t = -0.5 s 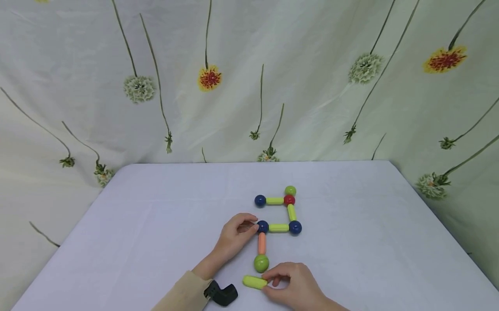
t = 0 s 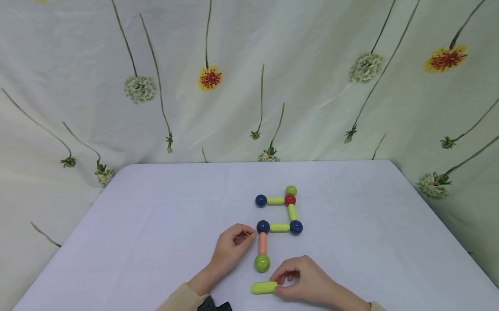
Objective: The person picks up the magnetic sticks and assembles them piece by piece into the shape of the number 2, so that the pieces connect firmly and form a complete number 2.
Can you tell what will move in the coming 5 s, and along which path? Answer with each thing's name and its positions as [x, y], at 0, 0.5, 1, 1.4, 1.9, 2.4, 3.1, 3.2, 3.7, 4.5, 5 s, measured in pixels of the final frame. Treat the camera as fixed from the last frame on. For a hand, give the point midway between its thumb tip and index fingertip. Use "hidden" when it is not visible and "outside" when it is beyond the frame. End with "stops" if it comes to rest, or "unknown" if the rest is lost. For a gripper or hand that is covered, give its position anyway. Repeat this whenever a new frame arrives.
lime green magnetic stick: [265, 288] [280, 279] [287, 269] [286, 266] [285, 263] stops
left hand: [246, 234] [250, 249] [256, 262] stops
right hand: [263, 284] [279, 275] [285, 266] [284, 262] [283, 260] [284, 260] [283, 250] [284, 246] [290, 212] [283, 190] [281, 192]

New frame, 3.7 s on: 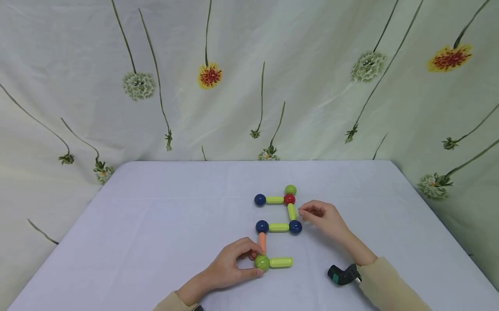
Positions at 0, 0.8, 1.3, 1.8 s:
right hand: [289, 212] [283, 189] stops

